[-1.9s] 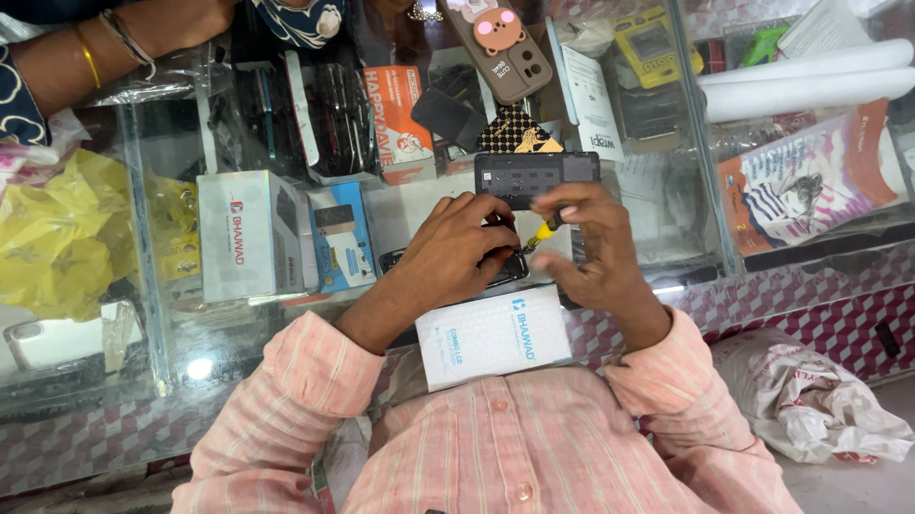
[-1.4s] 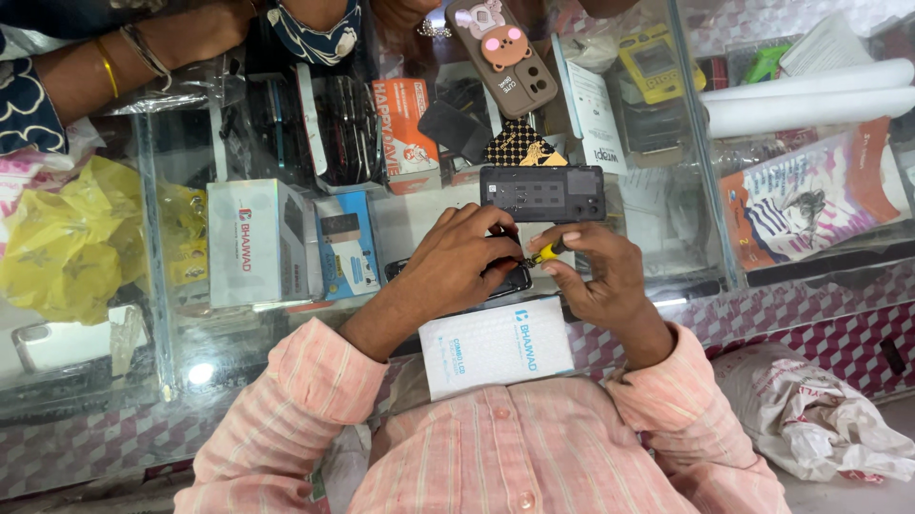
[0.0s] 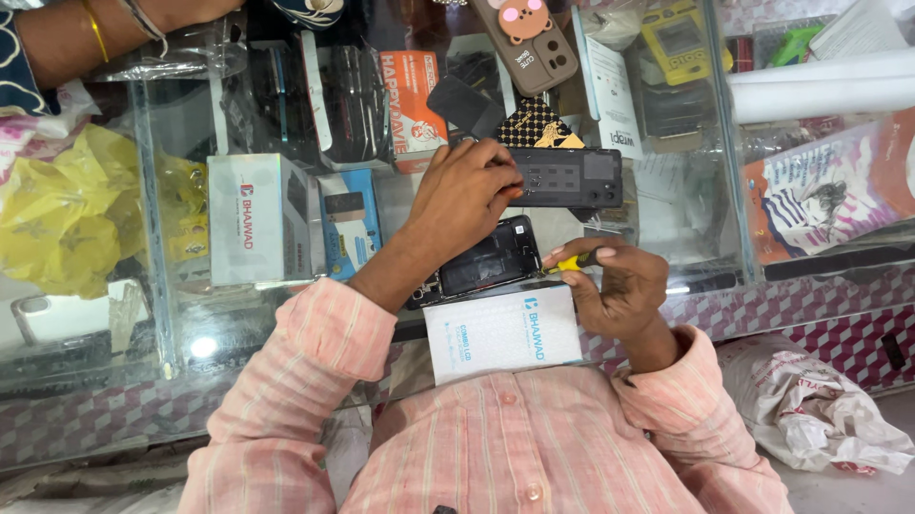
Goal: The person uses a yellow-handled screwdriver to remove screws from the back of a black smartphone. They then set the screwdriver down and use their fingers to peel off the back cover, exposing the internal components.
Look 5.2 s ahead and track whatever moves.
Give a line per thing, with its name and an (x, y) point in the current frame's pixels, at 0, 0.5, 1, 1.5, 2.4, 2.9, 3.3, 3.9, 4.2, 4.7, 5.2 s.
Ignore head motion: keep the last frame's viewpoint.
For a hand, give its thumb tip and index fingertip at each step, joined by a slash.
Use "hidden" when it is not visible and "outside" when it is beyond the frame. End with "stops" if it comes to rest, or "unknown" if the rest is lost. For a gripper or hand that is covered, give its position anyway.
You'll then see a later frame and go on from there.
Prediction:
yellow-handled screwdriver: (569, 264) (566, 269) (548, 278) (569, 278) (544, 282) (535, 278) (535, 270) (559, 267) (581, 265) (568, 265) (560, 273)
left hand: (518, 194)/(516, 185) (522, 229)/(527, 208) (513, 292)/(522, 254) (520, 290)/(519, 255) (517, 284)/(514, 255) (511, 285)/(509, 254) (516, 289)/(512, 266) (522, 293)/(524, 272) (509, 287)/(514, 276) (511, 282)/(517, 271) (510, 187)/(511, 183)
right hand: (570, 272)/(608, 249) (566, 278)/(590, 257) (542, 302)/(561, 284) (556, 287)/(578, 268) (538, 285)/(555, 271) (530, 294)/(550, 278) (533, 289)/(560, 267) (560, 278)/(596, 255) (577, 272)/(622, 256) (565, 275)/(604, 256) (545, 285)/(585, 268)

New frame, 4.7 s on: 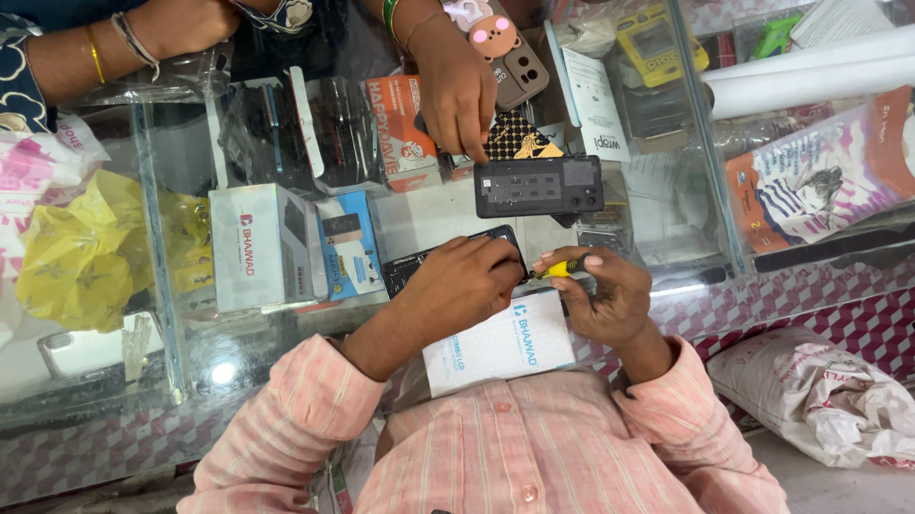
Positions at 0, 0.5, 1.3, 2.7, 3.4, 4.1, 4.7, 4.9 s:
yellow-handled screwdriver: (558, 270) (546, 280) (546, 275) (546, 280) (548, 264) (573, 270) (670, 188) (646, 186)
left hand: (506, 290)/(511, 279) (500, 197)/(500, 193) (513, 300)/(515, 240) (520, 296)/(520, 232) (523, 300)/(517, 243) (528, 294)/(523, 277) (509, 296)/(516, 280) (510, 287)/(509, 278)
right hand: (557, 280)/(591, 258) (538, 291)/(571, 271) (542, 293)/(572, 274) (549, 287)/(575, 266) (558, 279)/(582, 247) (580, 279)/(617, 259) (656, 195)/(675, 150) (635, 193)/(641, 153)

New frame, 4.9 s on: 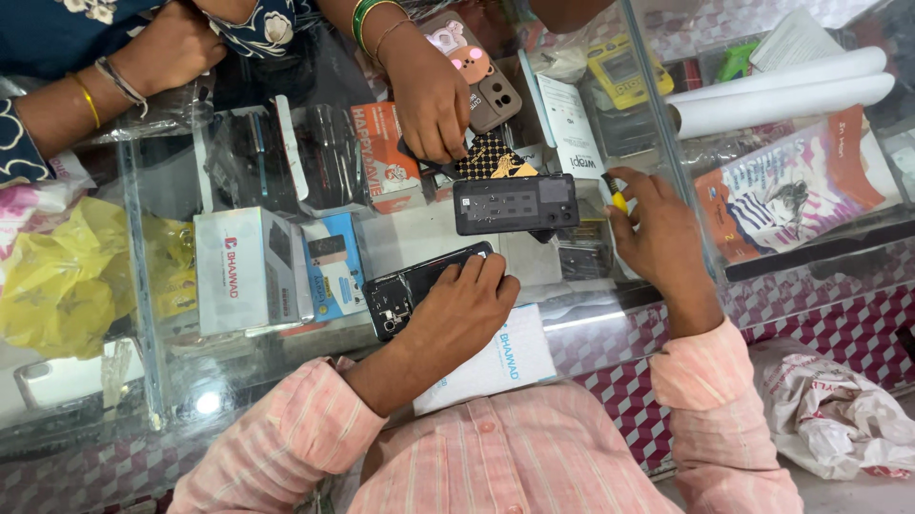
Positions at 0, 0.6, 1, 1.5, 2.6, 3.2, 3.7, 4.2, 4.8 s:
black smartphone with exposed internals: (433, 290) (438, 290) (438, 290) (438, 290) (446, 292) (492, 290) (484, 297) (478, 298) (476, 305)
left hand: (494, 304)/(493, 294) (480, 238)/(480, 226) (489, 203)/(488, 185) (448, 208)/(446, 200) (436, 342)/(424, 263) (468, 366)/(471, 272) (477, 254)/(523, 241) (475, 255)/(521, 253) (476, 265)/(521, 239)
right hand: (612, 210)/(615, 171) (600, 216)/(599, 191) (559, 280)/(559, 258) (585, 283)/(577, 271) (560, 261)/(547, 249) (561, 254)/(552, 251) (552, 251)/(550, 240) (569, 246)/(569, 226) (493, 278)/(492, 265)

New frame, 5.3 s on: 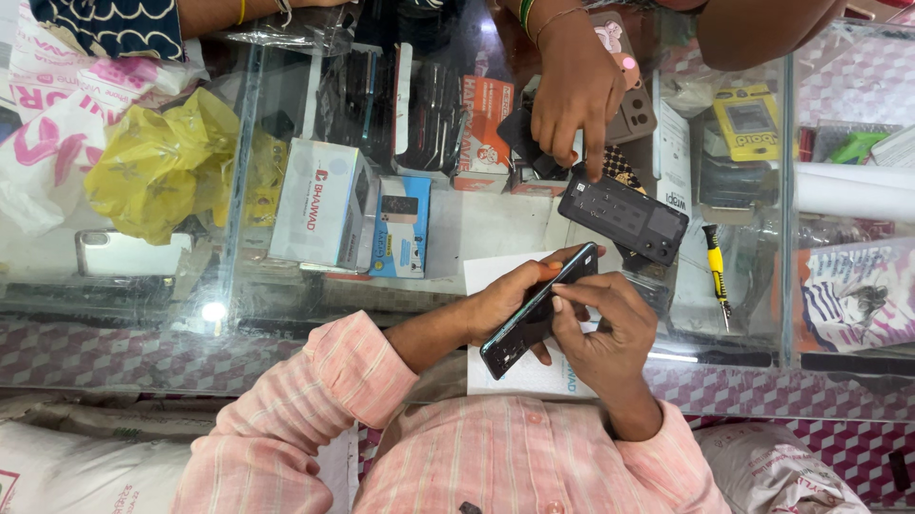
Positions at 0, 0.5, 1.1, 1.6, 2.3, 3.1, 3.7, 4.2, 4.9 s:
black smartphone with exposed internals: (539, 310) (537, 311) (534, 313) (525, 323) (522, 319) (516, 319) (515, 314) (522, 314) (519, 321)
left hand: (552, 263)/(592, 253) (551, 264)/(594, 251) (542, 267)/(590, 253) (539, 277)/(582, 262) stops
right hand: (557, 298)/(562, 285) (549, 302)/(557, 294) (545, 299)/(556, 294) (567, 277)/(576, 274) (541, 302)/(550, 299) (552, 289)/(563, 288) (561, 278)/(568, 270) (537, 307)/(543, 303) (579, 264)/(589, 260)

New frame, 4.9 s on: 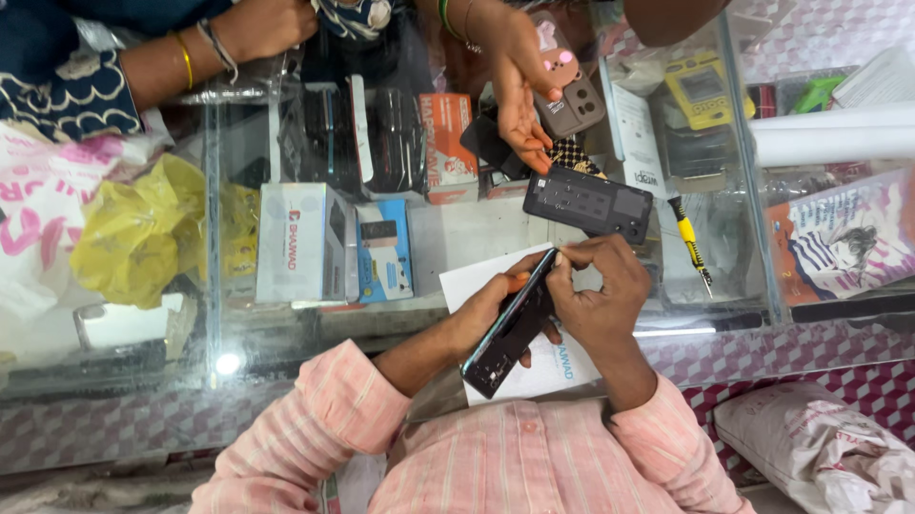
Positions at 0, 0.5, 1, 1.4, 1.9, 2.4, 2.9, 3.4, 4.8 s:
black smartphone with exposed internals: (513, 323) (513, 320) (530, 284) (546, 290) (543, 297) (538, 296) (535, 299) (540, 307) (540, 307)
left hand: (520, 275)/(561, 257) (507, 261)/(548, 244) (462, 228)/(538, 211) (490, 234)/(550, 218) (490, 251)/(546, 231) (485, 245)/(548, 235) (486, 248)/(545, 236) (487, 246)/(543, 233) (493, 246)/(551, 245)
right hand: (558, 257)/(566, 252) (569, 254)/(572, 249) (552, 247)/(558, 235) (510, 261)/(513, 252) (532, 249)/(540, 243) (519, 258)/(525, 255) (517, 259)/(525, 259) (525, 253)/(531, 250) (505, 282)/(507, 272)

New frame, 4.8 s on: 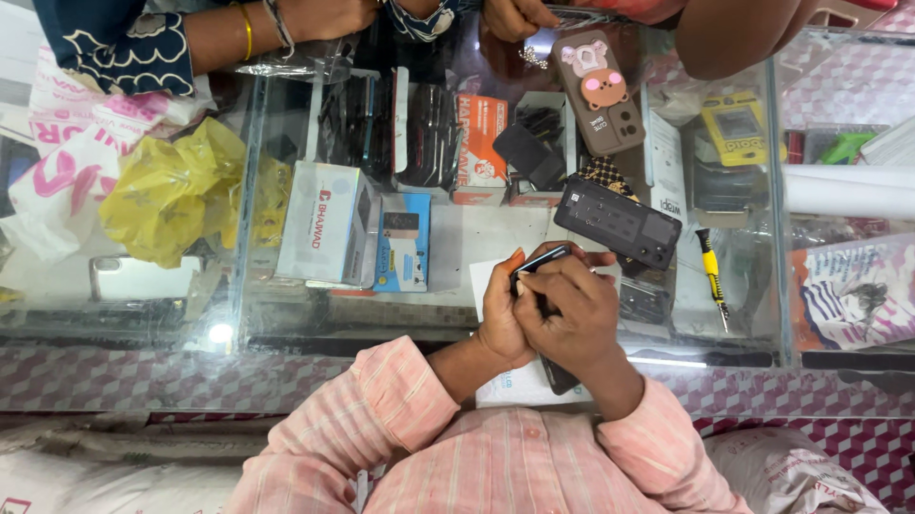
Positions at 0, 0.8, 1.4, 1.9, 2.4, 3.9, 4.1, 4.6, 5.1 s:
black smartphone with exposed internals: (553, 318) (550, 304) (560, 327) (550, 287) (549, 285) (549, 274) (548, 272) (559, 293) (578, 304)
left hand: (515, 253)/(572, 259) (490, 245)/(557, 243) (516, 241)/(609, 275) (539, 248)/(579, 230) (542, 250)/(576, 223) (540, 243)/(575, 212) (539, 242)/(576, 214) (556, 254)/(596, 250) (488, 274)/(568, 223)
right hand: (523, 289)/(527, 280) (613, 263)/(618, 262) (640, 289)/(645, 279) (560, 291)/(565, 283) (552, 286)/(558, 274) (505, 332)/(506, 327) (508, 331)/(506, 327) (590, 258)/(593, 254) (637, 258)/(635, 257)

